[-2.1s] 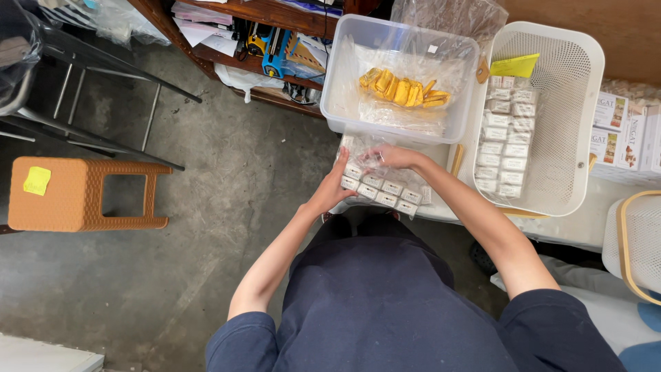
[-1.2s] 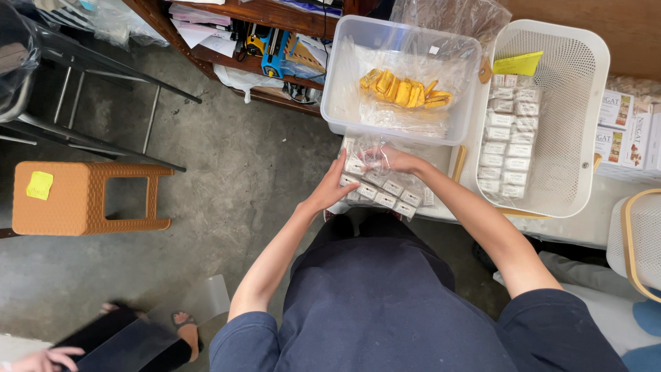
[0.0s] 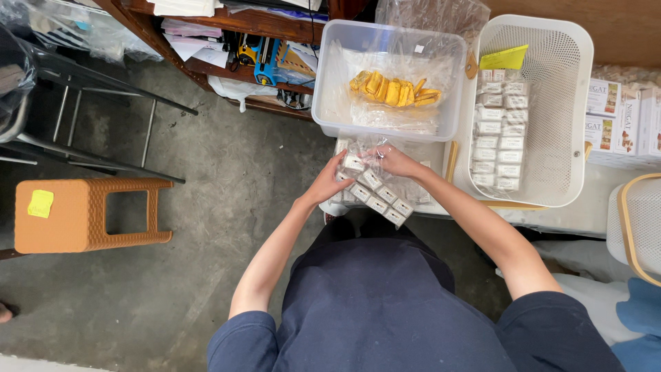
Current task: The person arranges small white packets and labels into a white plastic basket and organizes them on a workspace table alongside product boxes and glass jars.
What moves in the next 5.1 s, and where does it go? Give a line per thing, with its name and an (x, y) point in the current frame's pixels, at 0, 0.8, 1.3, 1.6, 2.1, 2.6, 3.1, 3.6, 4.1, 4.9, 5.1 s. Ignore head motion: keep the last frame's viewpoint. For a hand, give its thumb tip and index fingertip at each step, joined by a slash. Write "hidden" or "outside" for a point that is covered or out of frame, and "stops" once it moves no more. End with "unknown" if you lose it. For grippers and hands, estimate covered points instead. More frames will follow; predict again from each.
small white packet: (354, 162) (369, 161) (378, 160) (391, 158) (425, 171) (481, 215) (580, 240) (596, 202) (574, 164) (566, 160) (566, 160)
left hand: (355, 182)/(346, 149) (352, 170)/(349, 161) (352, 165)/(350, 162) (348, 160)/(346, 157) (357, 165)/(358, 146) (448, 225)/(465, 221) (578, 252)/(600, 219) (604, 238)/(598, 193) (564, 203)/(547, 183) (574, 204)/(566, 175) (603, 233)/(600, 199)
right hand: (363, 161)/(360, 159) (374, 167)/(372, 156) (381, 168)/(381, 159) (387, 168)/(388, 151) (429, 176)/(435, 155) (480, 220)/(485, 203) (585, 248)/(590, 230) (595, 210)/(600, 197) (580, 170)/(596, 157) (575, 170)/(601, 163) (614, 181)/(641, 178)

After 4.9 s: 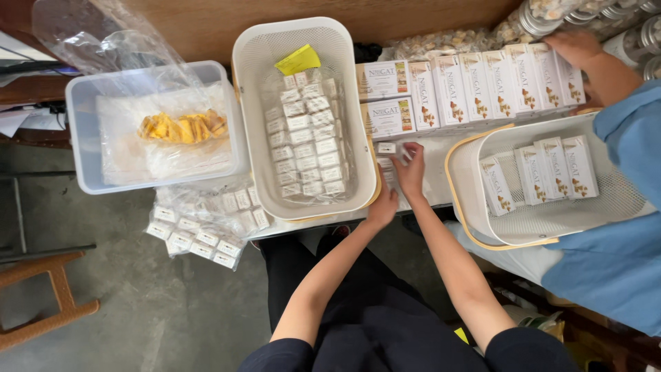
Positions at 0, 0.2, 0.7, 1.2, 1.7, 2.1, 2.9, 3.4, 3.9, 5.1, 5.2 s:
small white packet: hidden hidden hidden hidden (178, 206) (177, 201) (196, 218) (332, 195) (392, 168) (371, 160) (371, 160)
left hand: (394, 191)/(379, 165) (400, 224)/(394, 189) (156, 252)/(164, 246) (149, 233)/(152, 232) (144, 236)/(146, 237) (166, 224)/(155, 199) (182, 229)/(163, 214) (310, 213)/(312, 191) (396, 202)/(380, 170) (390, 214)/(380, 182) (381, 233)/(387, 208)
right hand: (390, 157)/(408, 144) (392, 173)/(410, 164) (185, 210)/(173, 207) (177, 211)/(182, 205) (177, 213)/(177, 199) (180, 202)/(191, 184) (199, 232)/(205, 204) (337, 205)/(345, 179) (395, 174)/(403, 164) (406, 178)/(412, 168) (411, 184)/(415, 178)

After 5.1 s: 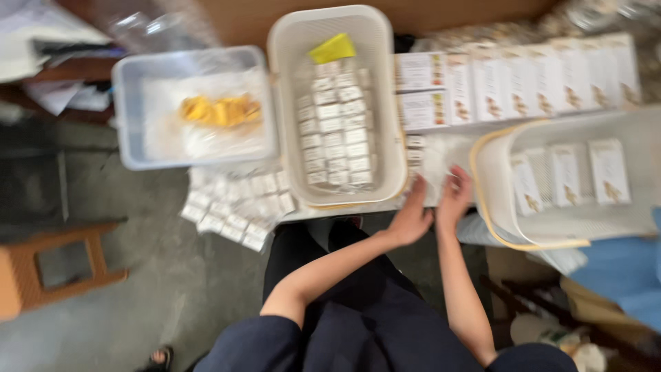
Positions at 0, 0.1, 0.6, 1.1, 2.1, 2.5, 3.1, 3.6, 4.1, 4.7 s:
clear plastic bag of white packets: (227, 212) (227, 212) (227, 212) (227, 217) (233, 205) (234, 206) (236, 203) (220, 201) stops
small white packet: hidden hidden hidden hidden (189, 194) (195, 191) (209, 181) (217, 187) (255, 199) (436, 185)
left hand: (431, 212)/(423, 180) (421, 232)/(429, 207) (179, 215)/(187, 209) (174, 207)/(170, 200) (165, 197)/(167, 197) (163, 199)/(165, 199) (172, 200)/(173, 200) (153, 207)/(149, 200) (248, 212)/(243, 194) (426, 224)/(420, 189)
right hand: (449, 177)/(457, 167) (458, 184)/(463, 178) (230, 189)/(223, 183) (207, 192)/(208, 196) (191, 208)/(198, 200) (199, 194)/(204, 186) (204, 196)/(211, 181) (218, 198)/(226, 167) (261, 211)/(269, 182) (443, 192)/(450, 184)

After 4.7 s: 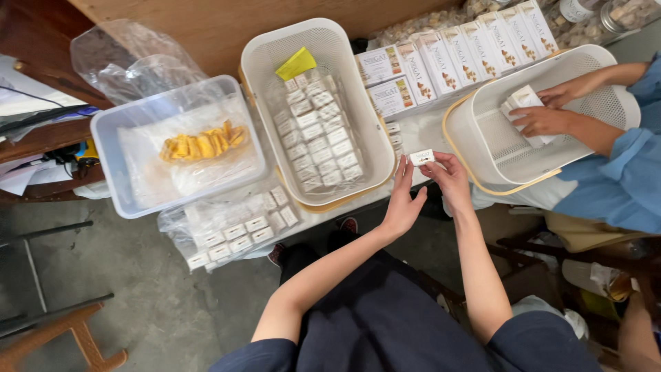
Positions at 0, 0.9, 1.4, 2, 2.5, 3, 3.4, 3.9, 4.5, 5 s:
clear plastic bag of white packets: (219, 232) (219, 232) (219, 232) (224, 229) (232, 227) (229, 229) (228, 229) (232, 228) (231, 229) (238, 226)
small white packet: (421, 157) (398, 146) (396, 148) hidden hidden hidden hidden hidden hidden hidden
left hand: (426, 190)/(411, 162) (411, 166)/(392, 152) (407, 204)/(402, 189) (192, 241)/(190, 238) (173, 240)/(175, 233) (185, 237)/(178, 235) (190, 239)/(177, 235) (196, 238)/(189, 236) (191, 235)/(182, 231) (201, 234)/(194, 233)
right hand: (429, 163)/(432, 154) (404, 154)/(407, 142) (425, 160)/(433, 148) (230, 227)/(221, 210) (230, 216)/(230, 217) (203, 230)/(196, 228) (193, 228)/(195, 218) (198, 243)/(198, 232) (193, 228)/(193, 227) (212, 237)/(207, 227)

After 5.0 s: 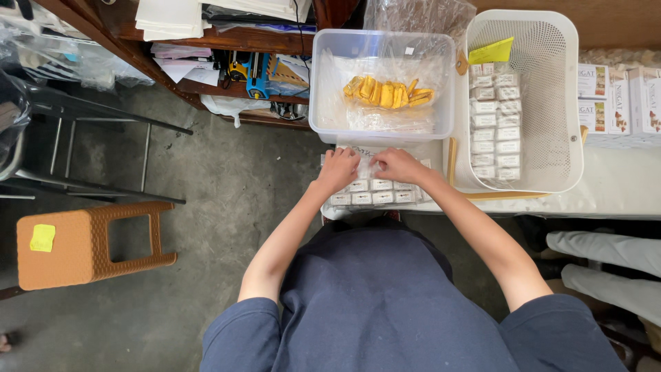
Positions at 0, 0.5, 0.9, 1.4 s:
left hand: (355, 171)/(351, 168) (354, 169)/(353, 167) (358, 159)/(360, 158) (359, 167)/(363, 154)
right hand: (375, 177)/(372, 166) (376, 172)/(369, 162) (381, 167)/(384, 159) (378, 161)/(381, 160)

